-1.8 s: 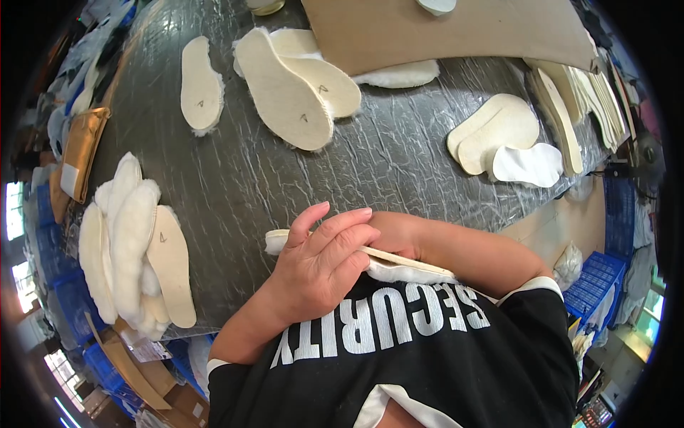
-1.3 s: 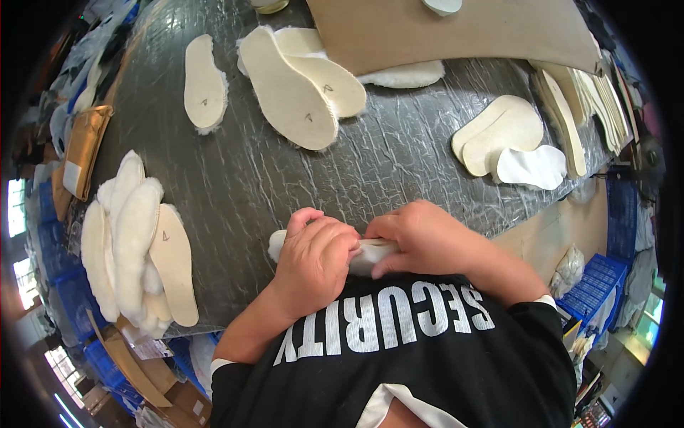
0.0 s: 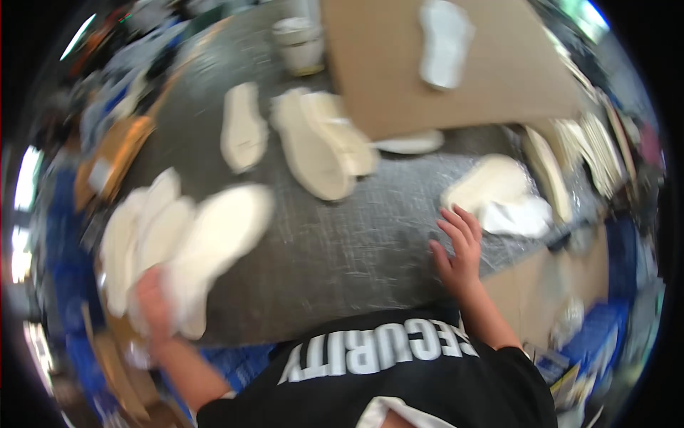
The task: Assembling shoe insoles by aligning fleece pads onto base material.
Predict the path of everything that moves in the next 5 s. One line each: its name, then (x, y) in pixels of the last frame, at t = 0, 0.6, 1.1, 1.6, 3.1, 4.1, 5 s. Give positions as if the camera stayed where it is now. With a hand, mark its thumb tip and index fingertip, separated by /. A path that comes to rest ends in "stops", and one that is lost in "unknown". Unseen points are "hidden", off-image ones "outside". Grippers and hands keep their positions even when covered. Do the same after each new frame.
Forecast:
fleece-lined insole: (208, 244) (171, 248) stops
cream insole base marked A: (492, 187) (495, 192) (382, 234) (368, 243) (476, 217) (483, 245) (483, 246)
plain cream insole base: (460, 189) (405, 202) (362, 212) (358, 209) (335, 248) stops
white fleece pad: (515, 217) (531, 217) (476, 249) (460, 246) (461, 250) (483, 229) (483, 229)
left hand: (164, 279)/(169, 270) (441, 235)/(452, 223) (340, 244)/(328, 233) (339, 254)/(333, 228) (376, 294)/(391, 228) (415, 293)/(428, 250) (418, 293)/(429, 251)
right hand: (425, 248)/(436, 222) (497, 232)/(502, 230) (422, 290)/(429, 283) (404, 275)/(404, 266) (452, 269)/(459, 252) (475, 241)/(471, 233) (471, 242)/(471, 231)

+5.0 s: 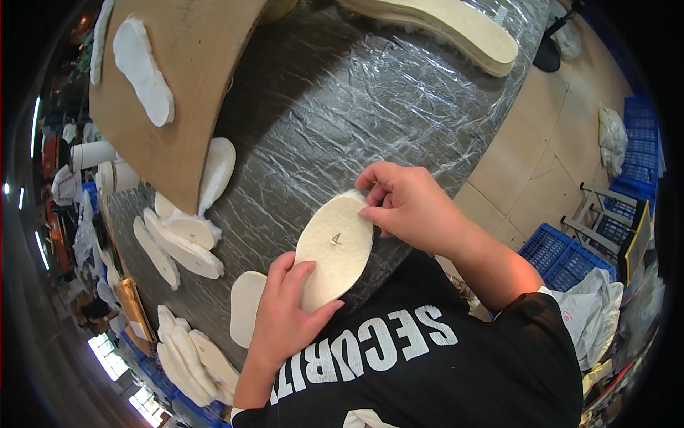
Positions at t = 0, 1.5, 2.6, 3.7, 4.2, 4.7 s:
cream insole base marked A: (330, 260) (334, 263) (344, 259) (327, 284) (326, 273) (316, 274)
white fleece pad: (356, 195) (360, 203) (384, 196) (308, 255) (300, 257) (297, 255)
left hand: (334, 307)/(311, 265) (336, 307)/(316, 266) (342, 303)/(325, 262) (294, 270)/(294, 268) (290, 281)/(291, 280) (287, 283)/(290, 281)
right hand: (365, 211)/(362, 191) (380, 241)/(362, 194) (389, 210)/(383, 163) (332, 283)/(316, 277) (331, 268)/(322, 258) (328, 263)/(322, 253)

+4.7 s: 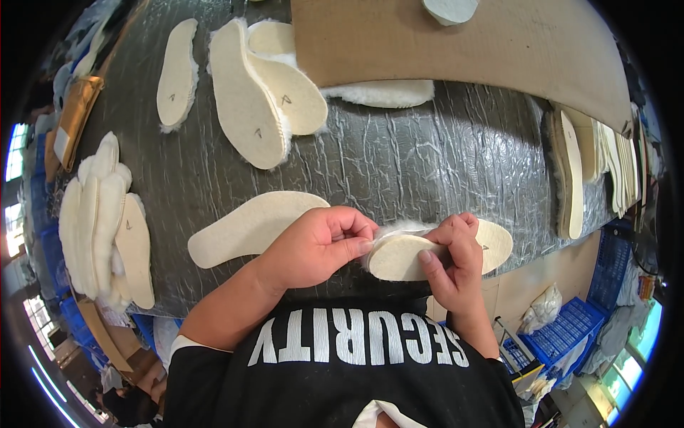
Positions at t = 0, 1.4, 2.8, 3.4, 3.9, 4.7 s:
cream insole base marked A: (408, 259) (413, 270) (403, 300) (392, 293) (371, 305) (384, 294)
white fleece pad: (401, 229) (386, 237) (393, 281) (390, 271) (380, 287) (388, 275)
left hand: (368, 244)/(372, 245) (364, 262)/(384, 257) (376, 295)/(379, 286) (366, 277)/(372, 272) (359, 282)/(358, 279) (370, 301)/(371, 290)
right hand: (418, 256)/(426, 246) (410, 240)/(412, 238) (401, 272)/(401, 271) (409, 293)/(411, 267) (398, 311)/(403, 306) (393, 295)/(403, 284)

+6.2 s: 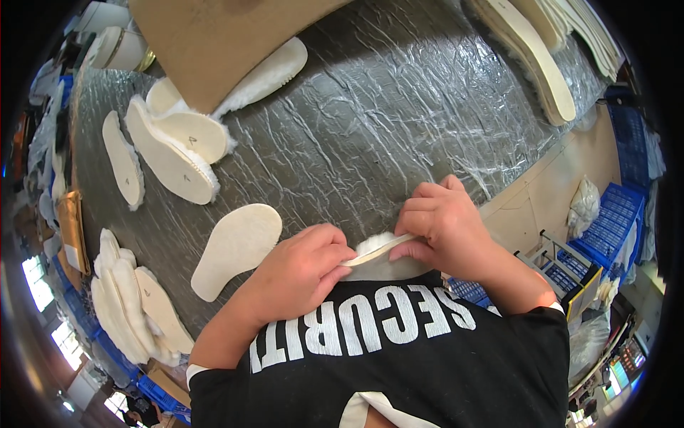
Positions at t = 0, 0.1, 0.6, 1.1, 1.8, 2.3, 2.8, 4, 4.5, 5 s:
cream insole base marked A: (376, 260) (371, 262) (383, 253) (353, 200) (334, 209) (342, 220) (366, 221) (384, 241) (376, 243) (375, 236)
white fleece pad: (374, 243) (370, 240) (372, 222) (364, 225) (342, 231) (351, 238) (374, 236) (404, 262) (390, 264) (399, 269)
left hand: (341, 273)/(352, 256) (343, 264)/(353, 251) (353, 247)/(348, 241) (337, 225)/(354, 228) (324, 246)/(317, 224) (330, 248)/(327, 225) (334, 257)/(339, 235) (360, 266)/(363, 259) (361, 257)/(361, 253) (365, 275)/(368, 272)
right hand: (395, 259)/(402, 237) (386, 256)/(395, 236) (394, 219)/(407, 212) (416, 243)/(410, 170) (366, 223)/(361, 204) (370, 229)/(363, 205) (403, 237)/(402, 194) (392, 238)/(397, 241) (389, 249)/(388, 245) (382, 243)/(384, 238)

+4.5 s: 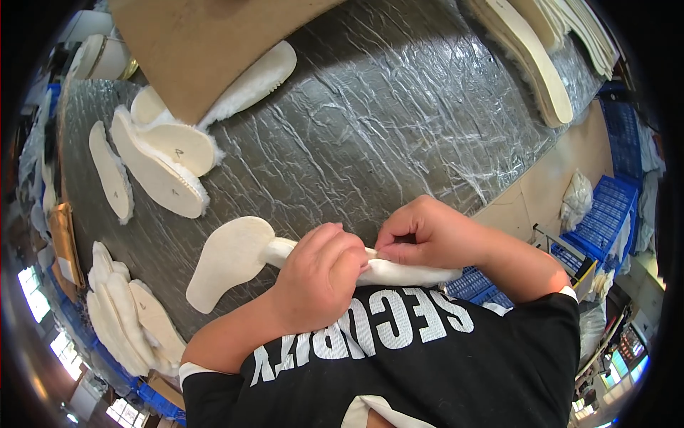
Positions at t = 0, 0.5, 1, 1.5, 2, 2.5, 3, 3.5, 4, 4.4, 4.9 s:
cream insole base marked A: (372, 254) (370, 245) (363, 249) (366, 249) (355, 252) (367, 251) (379, 241) (393, 250) (377, 253) (366, 244) (360, 244)
white fleece pad: (387, 274) (395, 277) (378, 272) (371, 271) (364, 269) (369, 270) (385, 264) (397, 272) (398, 275) (377, 272) (369, 269)
left hand: (357, 268)/(357, 265) (361, 285)/(365, 282) (352, 264)/(356, 261) (352, 265)/(352, 258) (352, 284)/(340, 247) (338, 278)/(324, 261) (373, 273)/(374, 247) (368, 277)/(375, 267) (366, 280)/(372, 275) (358, 256)/(359, 253) (360, 259)/(354, 239)
right hand: (385, 258)/(384, 255) (377, 251)/(380, 246) (368, 254)/(369, 245) (384, 276)/(361, 242) (395, 266)/(369, 241) (407, 278)/(389, 232) (407, 263)/(402, 246) (380, 245)/(392, 258) (383, 254)/(390, 252) (380, 251)/(378, 249) (385, 267)/(377, 251)

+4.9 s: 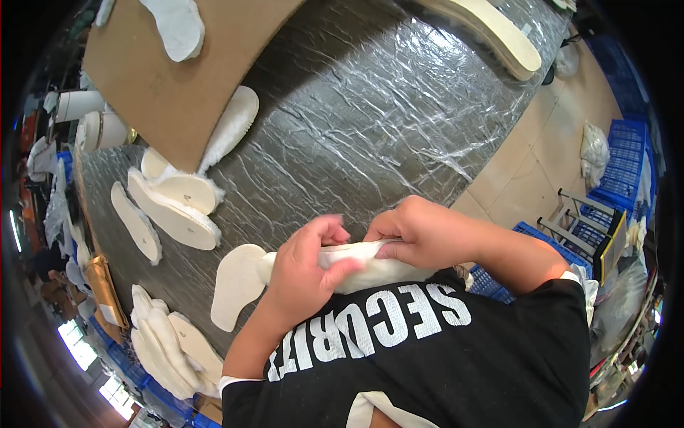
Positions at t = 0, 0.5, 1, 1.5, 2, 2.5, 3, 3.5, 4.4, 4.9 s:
cream insole base marked A: (353, 245) (347, 215) (313, 262) (337, 277) (343, 276) (338, 277) (342, 277) (352, 271) stops
white fleece pad: (366, 267) (350, 249) (273, 198) (279, 236) (309, 247) (317, 250) (322, 248) (324, 234) (310, 236) (313, 244)
left hand: (355, 259)/(346, 242) (326, 235)/(321, 218) (257, 179)/(276, 163) (269, 241)/(281, 239) (300, 236)/(310, 240) (314, 237)/(320, 241) (320, 238)/(324, 238) (310, 246)/(311, 243) (308, 252)/(310, 237) (304, 258)/(312, 252)
right hand: (380, 263)/(372, 249) (377, 253)/(370, 225) (293, 250)/(285, 215) (309, 262)/(283, 224) (325, 261)/(318, 249) (330, 266)/(330, 255) (338, 266)/(330, 261) (324, 256)/(316, 217) (323, 250)/(327, 231) (325, 261)/(324, 241)

